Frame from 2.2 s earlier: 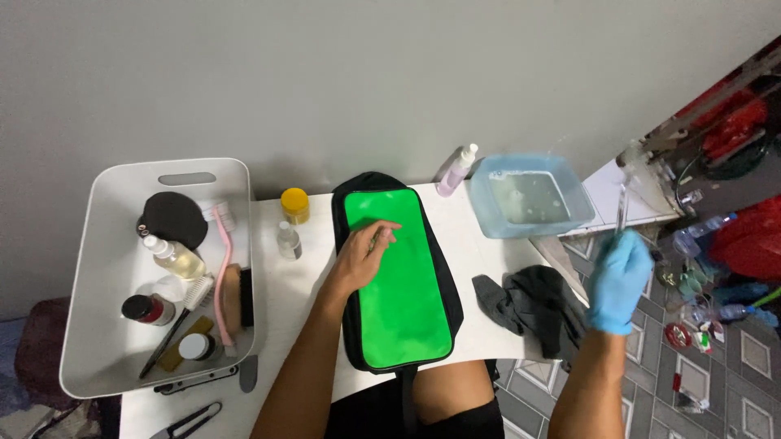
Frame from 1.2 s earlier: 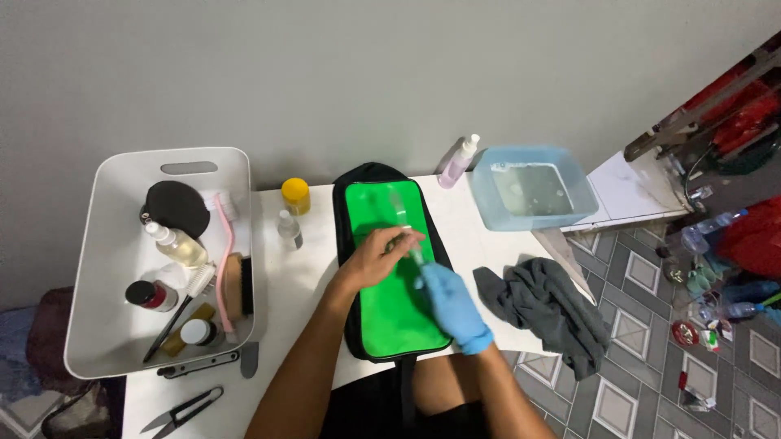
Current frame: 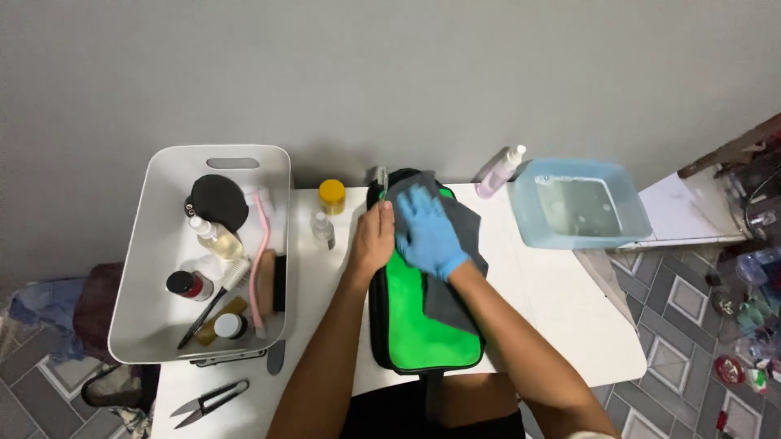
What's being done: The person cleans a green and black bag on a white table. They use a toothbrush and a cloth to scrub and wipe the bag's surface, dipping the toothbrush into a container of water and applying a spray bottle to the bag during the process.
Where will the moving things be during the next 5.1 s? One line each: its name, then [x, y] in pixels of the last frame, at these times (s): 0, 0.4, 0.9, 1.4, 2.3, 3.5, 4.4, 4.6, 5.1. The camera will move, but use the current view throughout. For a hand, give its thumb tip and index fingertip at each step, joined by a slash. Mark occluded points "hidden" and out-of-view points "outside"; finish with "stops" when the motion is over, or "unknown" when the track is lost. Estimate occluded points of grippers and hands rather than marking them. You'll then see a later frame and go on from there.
clear toothbrush: [382, 198] [389, 197] [392, 200] [394, 203] [431, 234] [417, 215] [465, 229] [473, 232] [477, 244]
dark gray cloth: [444, 250] [453, 296] [449, 256] [517, 343] [573, 322] stops
left hand: [384, 199]/[390, 223] [388, 201]/[394, 221] [389, 202]/[392, 214] [398, 211]/[396, 221] [443, 244]/[462, 231] [376, 221]/[383, 201] [374, 224]/[384, 207] stops
right hand: [400, 234]/[399, 197] [435, 309]/[402, 287] [414, 235]/[411, 197] [527, 352]/[483, 333] [439, 256]/[431, 251] [428, 225]/[415, 215] [474, 243]/[463, 232] [482, 246]/[475, 233] [491, 262]/[485, 250]

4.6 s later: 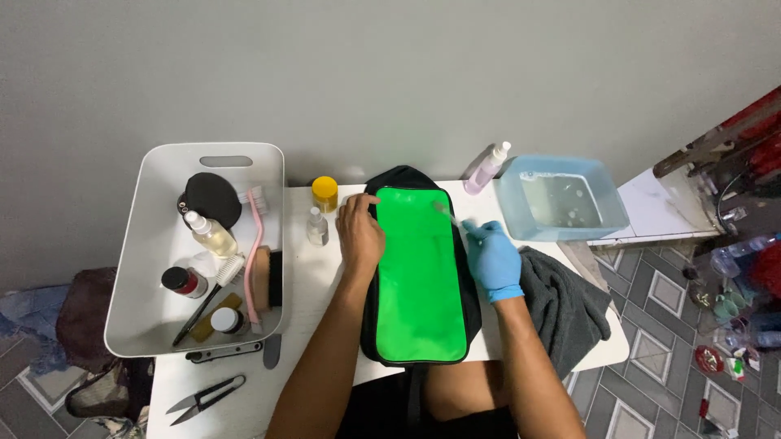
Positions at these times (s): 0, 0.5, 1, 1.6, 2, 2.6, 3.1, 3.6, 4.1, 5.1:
clear toothbrush: [461, 226] [466, 237] [455, 224] [424, 216] [413, 208] [440, 244] [441, 236] [439, 250] [446, 257] [436, 230]
left hand: [365, 220]/[376, 203] [366, 220]/[376, 203] [366, 219]/[377, 204] [365, 219]/[376, 203] [367, 221]/[375, 202] [367, 221]/[376, 202] [366, 221]/[375, 202] [368, 220]/[376, 201] [378, 222]/[380, 195] [442, 238]/[456, 238]
right hand: [470, 238]/[464, 227] [479, 255]/[474, 243] [463, 238]/[454, 226] [433, 233]/[423, 217] [422, 223]/[411, 208] [455, 262]/[440, 247] [449, 252]/[438, 238] [450, 267]/[440, 253] [457, 273]/[451, 260] [456, 247]/[457, 229]

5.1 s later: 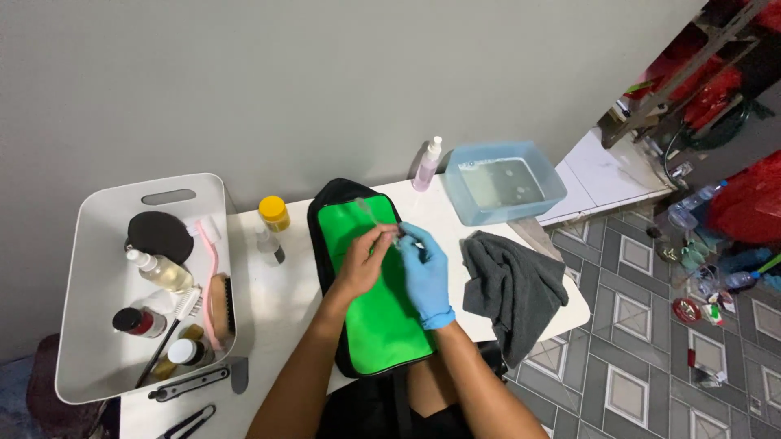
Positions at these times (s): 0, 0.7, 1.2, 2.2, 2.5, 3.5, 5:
clear toothbrush: [382, 227] [310, 200] [309, 199] [299, 203] [304, 206] [392, 219] [476, 190]
dark gray cloth: [514, 288] [480, 263] [391, 236] [398, 268] [392, 220] [396, 253] [383, 247]
left hand: [387, 233]/[402, 231] [313, 210]/[332, 213] [311, 206]/[316, 196] [304, 211]/[309, 201] [306, 213]/[316, 205] [382, 249]/[372, 201] [354, 228]/[363, 219]
right hand: [403, 240]/[402, 223] [484, 262]/[485, 224] [355, 251]/[334, 225] [374, 294]/[350, 288] [375, 213]/[371, 184] [383, 221]/[372, 220] [387, 239]/[386, 216]

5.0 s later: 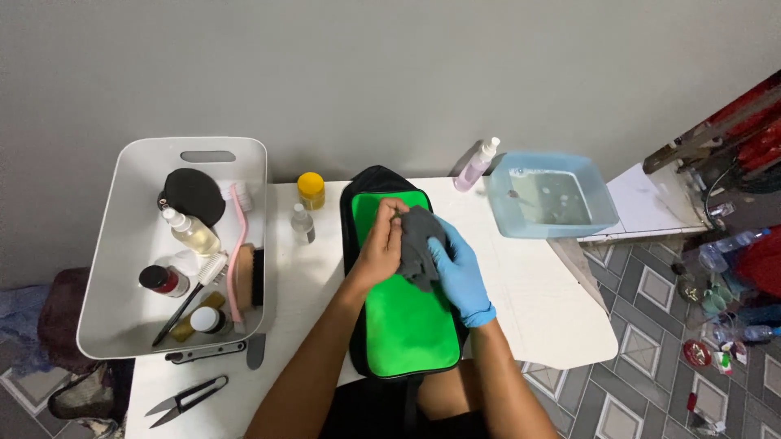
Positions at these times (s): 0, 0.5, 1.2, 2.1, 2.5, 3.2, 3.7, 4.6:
dark gray cloth: [420, 245] [435, 195] [427, 253] [571, 307] [524, 304] [493, 317] [484, 308] [475, 291]
left hand: [394, 220]/[405, 213] [366, 205]/[403, 211] [357, 201]/[355, 193] [387, 245]/[408, 232] [376, 241]/[396, 229] [392, 237]/[397, 241] [385, 224]/[399, 213] [394, 181]/[399, 182]
right hand: [428, 239]/[429, 214] [435, 167]/[443, 159] [406, 250]/[403, 232] [655, 291]/[649, 264] [507, 290]/[509, 284] [458, 319]/[456, 303] [420, 313]/[419, 281] [396, 272]/[396, 242]

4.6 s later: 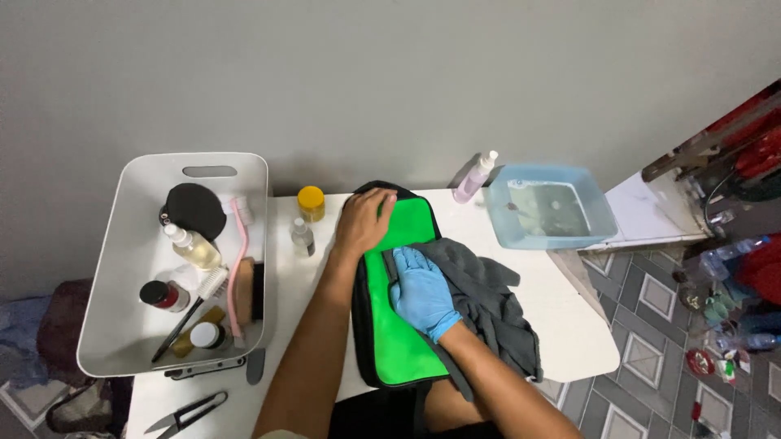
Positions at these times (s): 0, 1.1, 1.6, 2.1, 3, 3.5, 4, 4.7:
dark gray cloth: [473, 305] [466, 289] [463, 285] [463, 293] [466, 291] [459, 289] [463, 271] [448, 272]
left hand: [392, 196]/[397, 196] [386, 186]/[394, 185] [386, 184]/[393, 184] [385, 188]/[392, 188] [393, 189]/[395, 194] [389, 185]/[396, 187] [401, 195]/[401, 170] [419, 205]/[413, 202]
right hand: [395, 286]/[394, 255] [389, 247]/[396, 255] [389, 245]/[394, 248] [391, 252]/[397, 255] [394, 252]/[402, 257] [400, 260]/[385, 258] [436, 218]/[445, 183] [423, 239]/[445, 195]

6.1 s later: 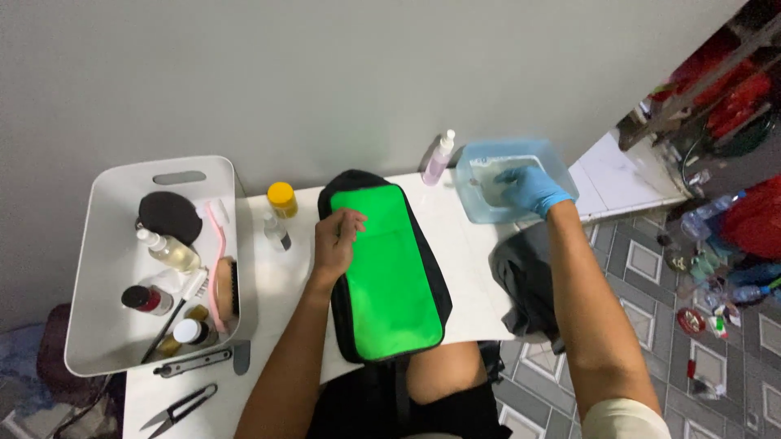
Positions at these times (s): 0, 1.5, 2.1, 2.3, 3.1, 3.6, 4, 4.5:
green and black bag: [386, 271] [394, 283] [419, 325] [404, 314] [370, 293] [404, 285] [395, 290] [396, 291]
clear toothbrush: [498, 184] [517, 193] [515, 190] [521, 190] [539, 214] [518, 222] [456, 266] [436, 313]
left hand: [348, 212]/[364, 219] [380, 230]/[359, 198] [366, 253]/[358, 246] [328, 264]/[326, 254] [321, 368]/[316, 350] [394, 382]/[387, 345] [346, 383]/[363, 373] [410, 355]/[372, 308]
right hand: [502, 196]/[498, 185] [526, 187]/[521, 182] [521, 184]/[519, 182] [524, 186]/[523, 182] [551, 229]/[544, 218] [535, 237]/[523, 230] [487, 281]/[470, 277] [456, 312]/[460, 317]

